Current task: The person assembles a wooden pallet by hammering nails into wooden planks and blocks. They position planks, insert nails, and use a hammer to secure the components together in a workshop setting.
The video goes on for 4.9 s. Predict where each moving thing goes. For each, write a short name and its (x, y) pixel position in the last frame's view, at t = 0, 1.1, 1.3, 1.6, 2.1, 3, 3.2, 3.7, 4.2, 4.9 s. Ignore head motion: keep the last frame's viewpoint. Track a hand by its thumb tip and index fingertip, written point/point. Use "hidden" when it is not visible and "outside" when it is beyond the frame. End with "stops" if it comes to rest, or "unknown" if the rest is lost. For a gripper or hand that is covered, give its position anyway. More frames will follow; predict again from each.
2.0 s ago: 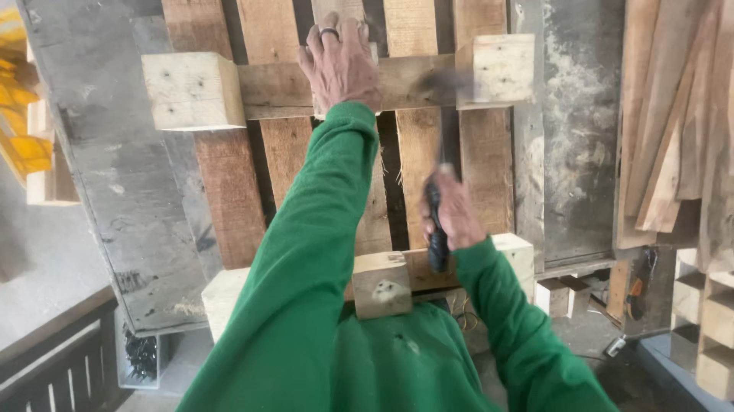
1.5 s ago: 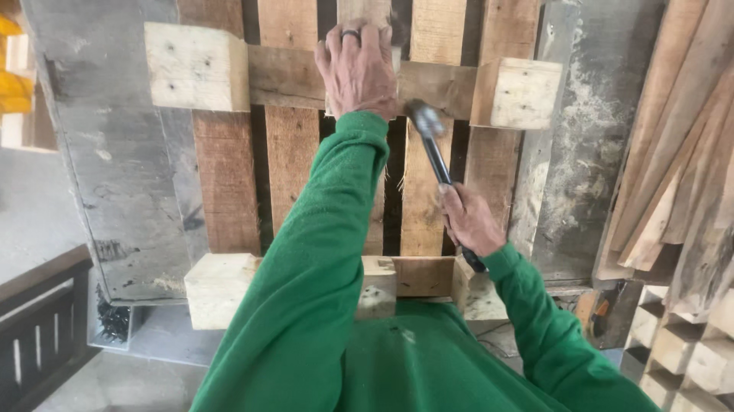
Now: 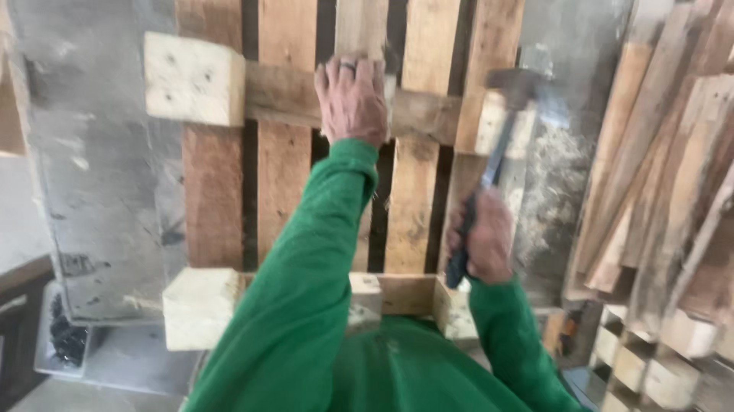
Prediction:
black-handled claw hammer: (487, 174) (428, 185) (460, 167) (303, 187) (311, 179) (338, 171) (330, 168) (324, 166) (347, 250) (454, 228)
left hand: (382, 67)/(372, 73) (172, 32)/(170, 42) (174, 31)/(179, 50) (164, 29)/(171, 46) (164, 19)/(172, 39) (150, 21)/(162, 42) (153, 18)/(165, 40) (151, 13)/(159, 30) outside (534, 344)/(535, 335)
right hand: (493, 197)/(473, 208) (420, 196)/(407, 214) (426, 199)/(401, 211) (301, 191)/(290, 226) (286, 191)/(293, 211) (316, 211)/(305, 229) (298, 185)/(294, 198) (297, 189)/(307, 193) (364, 277)/(382, 259) (611, 271)/(634, 272)

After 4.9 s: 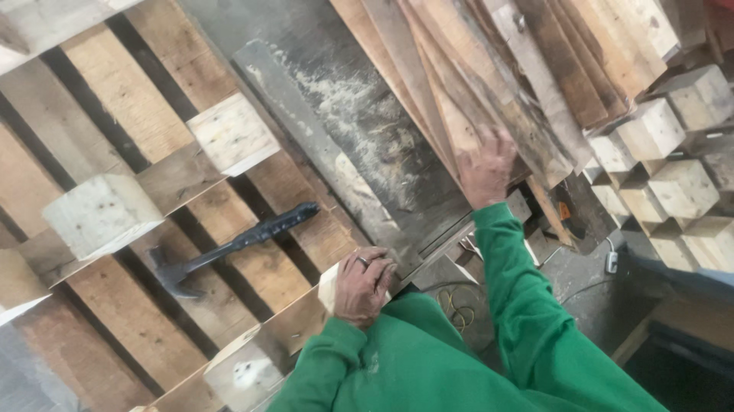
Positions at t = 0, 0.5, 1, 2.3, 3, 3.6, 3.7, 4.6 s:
orange-tan wooden plank: (384, 63) (384, 63) (373, 49) (311, 83) (309, 105) (285, 92) (282, 105) (29, 246)
greyish plank with dark knots: (404, 51) (404, 51) (404, 51) (347, 77) (331, 102) (312, 81) (308, 85) (40, 188)
pale plank with rough bark edge: (487, 86) (487, 86) (442, 57) (445, 69) stops
left hand: (388, 270)/(385, 262) (403, 222)/(395, 223) (427, 122)/(413, 144) (385, 167)/(381, 166) (316, 122)/(341, 130) (365, 163)/(365, 155) (363, 175)/(362, 162) outside
right hand: (460, 154)/(475, 140) (487, 128)/(515, 100) (459, 161)/(495, 123) (354, 129)/(375, 94) (345, 137)/(349, 115) (358, 152)/(350, 127) (358, 164)/(357, 129) (92, 222)/outside

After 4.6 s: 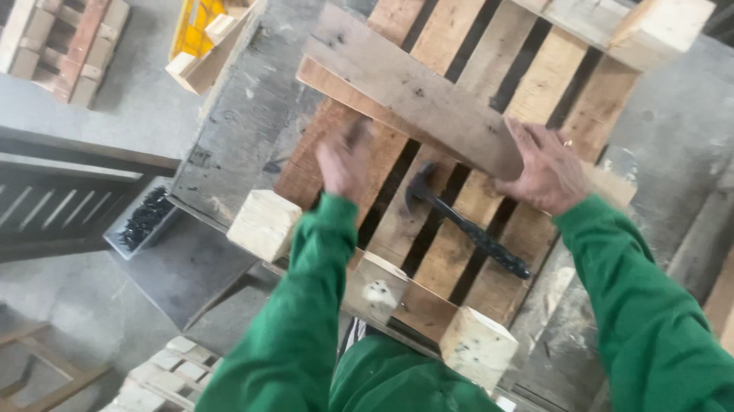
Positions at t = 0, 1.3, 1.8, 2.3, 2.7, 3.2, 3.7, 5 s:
orange-tan wooden plank: (396, 121) (431, 146) (452, 146) (465, 154) stops
greyish plank with dark knots: (442, 109) (439, 128) (464, 127) (422, 108) stops
pale plank with rough bark edge: (708, 372) (708, 372) (708, 372) (708, 372) (730, 329) (722, 351) (706, 340) (435, 137)
left hand: (373, 138)/(363, 131) (326, 47)/(318, 37) (336, 54)/(324, 48) (548, 309)/(563, 299) (578, 408)/(582, 397) (590, 399)/(588, 389) (600, 381)/(593, 374) (327, 70)/(325, 63)
right hand: (492, 192)/(510, 115) (602, 207)/(599, 209) (609, 197)/(613, 197) (645, 312)/(653, 307) (701, 407)/outside outside outside/(694, 395) (659, 236)/(658, 230)

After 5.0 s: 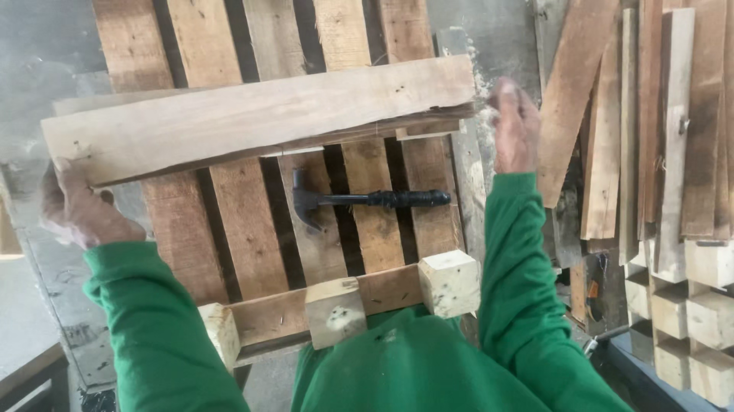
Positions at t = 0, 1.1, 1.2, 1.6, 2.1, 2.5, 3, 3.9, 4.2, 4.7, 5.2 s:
orange-tan wooden plank: (310, 143) (330, 264) (331, 263) (314, 252) (314, 252) (314, 252) (298, 249) (312, 252) (334, 304) (343, 285) (332, 287)
greyish plank with dark knots: (115, 101) (331, 257) (333, 255) (340, 220) (318, 195) (294, 208) hidden hidden hidden hidden hidden
pale plank with rough bark edge: (264, 118) (325, 232) (324, 232) (319, 199) (314, 159) (308, 168) stops
left hand: (72, 168)/(64, 157) (163, 268)/(153, 264) (171, 271)/(160, 269) (158, 246)/(151, 240) (192, 214)/(150, 195) (98, 257)/(66, 240) (271, 264)/(263, 238) (267, 272)/(268, 263) (317, 344)/(288, 308) (357, 315)/(325, 263) (344, 300)/(326, 265)
right hand: (501, 91)/(498, 82) (480, 214)/(484, 205) (478, 219)/(482, 210) (488, 185)/(491, 171) (449, 155)/(478, 126) (481, 160)/(494, 132) (415, 179)/(413, 173) (491, 211)/(491, 202) (499, 248)/(504, 246) (497, 233)/(494, 217) (489, 246)/(489, 229)

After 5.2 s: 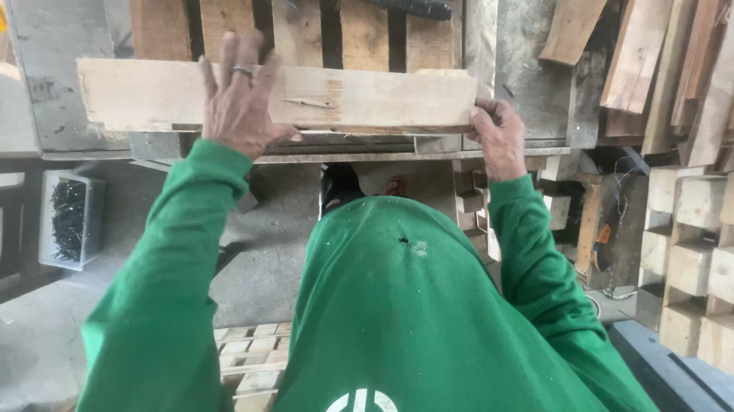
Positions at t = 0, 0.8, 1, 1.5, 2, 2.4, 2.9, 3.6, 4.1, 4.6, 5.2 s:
orange-tan wooden plank: (281, 97) (319, 41) (295, 117) (301, 139) (277, 112) (276, 115) (275, 115) (297, 114) (297, 114) (297, 114) hidden
left hand: (298, 136)/(274, 51) outside (387, 84)/(381, 81) (395, 168)/(406, 99) (426, 154)/(439, 85) (425, 155)/(441, 89) (429, 158)/(441, 84) (339, 231)/(340, 218) (146, 360)/(153, 343) (132, 350)/(140, 341) (134, 337)/(141, 328)
right hand: (476, 112)/(481, 97) (428, 203)/(417, 205) (517, 158)/(512, 152) (487, 130)/(483, 126) (478, 130)/(472, 125) (477, 131)/(472, 127) (490, 128)/(477, 123) (350, 220)/(343, 218) (177, 336)/(179, 332) (118, 339)/(113, 336) (145, 303)/(145, 301)

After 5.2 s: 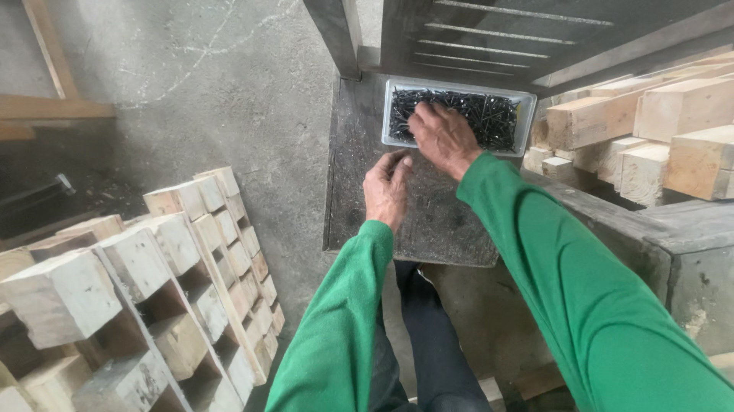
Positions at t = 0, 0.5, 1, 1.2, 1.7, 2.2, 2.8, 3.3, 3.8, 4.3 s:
handful of dark nails: hidden (398, 124) (434, 149) (435, 162) (405, 192) (419, 190) (417, 201) (413, 199) (422, 178) (412, 164)
left hand: (409, 160)/(407, 153) (417, 114)/(406, 110) (423, 116)/(438, 130) (414, 129)/(428, 144) (388, 156)/(403, 178) (403, 159)/(422, 173) (408, 176)/(422, 181) (402, 170)/(416, 187) (410, 154)/(425, 155) (416, 142)/(420, 134)
right hand: (418, 127)/(420, 125) (450, 136)/(449, 136) (443, 176)/(446, 155) (464, 180)/(461, 169) (437, 165)/(448, 161) (456, 174)/(461, 181) (448, 164)/(450, 153) (465, 142)/(466, 141) (443, 173)/(442, 173) (420, 214)/(424, 207)

